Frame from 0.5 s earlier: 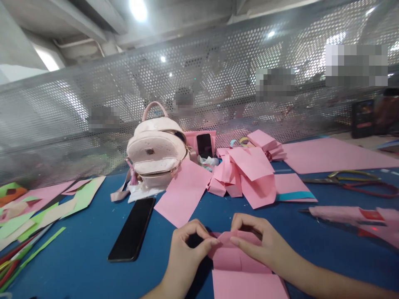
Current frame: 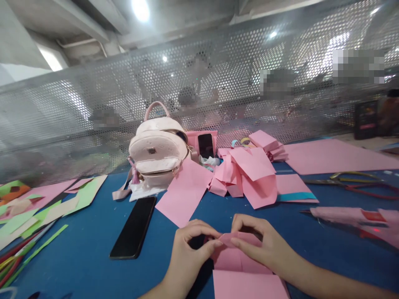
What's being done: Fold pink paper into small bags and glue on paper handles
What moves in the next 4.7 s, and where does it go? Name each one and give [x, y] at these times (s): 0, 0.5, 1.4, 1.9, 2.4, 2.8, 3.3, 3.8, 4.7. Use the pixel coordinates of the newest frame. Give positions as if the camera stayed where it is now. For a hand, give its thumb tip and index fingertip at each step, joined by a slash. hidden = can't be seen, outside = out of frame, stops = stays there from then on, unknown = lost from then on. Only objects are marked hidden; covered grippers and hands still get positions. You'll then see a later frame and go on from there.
left hand: [221, 239]/[223, 241] [222, 240]/[222, 250] [202, 219]/[201, 246] [195, 210]/[187, 237] outside [224, 244]/[226, 241] [223, 241]/[224, 244] [224, 243]/[224, 245] [214, 228]/[218, 232]

